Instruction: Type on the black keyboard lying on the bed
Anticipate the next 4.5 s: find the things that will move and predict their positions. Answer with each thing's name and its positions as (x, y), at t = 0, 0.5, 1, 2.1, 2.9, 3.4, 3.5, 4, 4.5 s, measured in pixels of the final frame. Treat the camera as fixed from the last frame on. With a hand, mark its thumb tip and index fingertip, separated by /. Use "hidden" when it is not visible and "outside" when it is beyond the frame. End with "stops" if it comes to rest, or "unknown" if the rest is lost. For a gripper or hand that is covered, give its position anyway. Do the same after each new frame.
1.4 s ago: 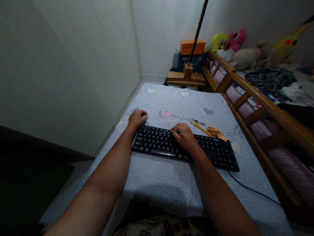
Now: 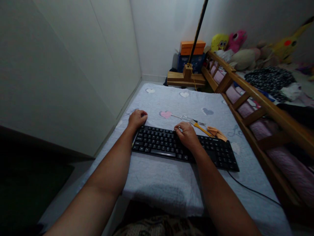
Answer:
right hand: (175, 129)/(173, 131) (175, 130)/(173, 133) (173, 131)/(171, 134) (171, 130)/(169, 132) (171, 131)/(168, 133) (172, 129)/(169, 132) (172, 129)/(169, 131) (171, 128)/(168, 131) (168, 128)/(165, 130)

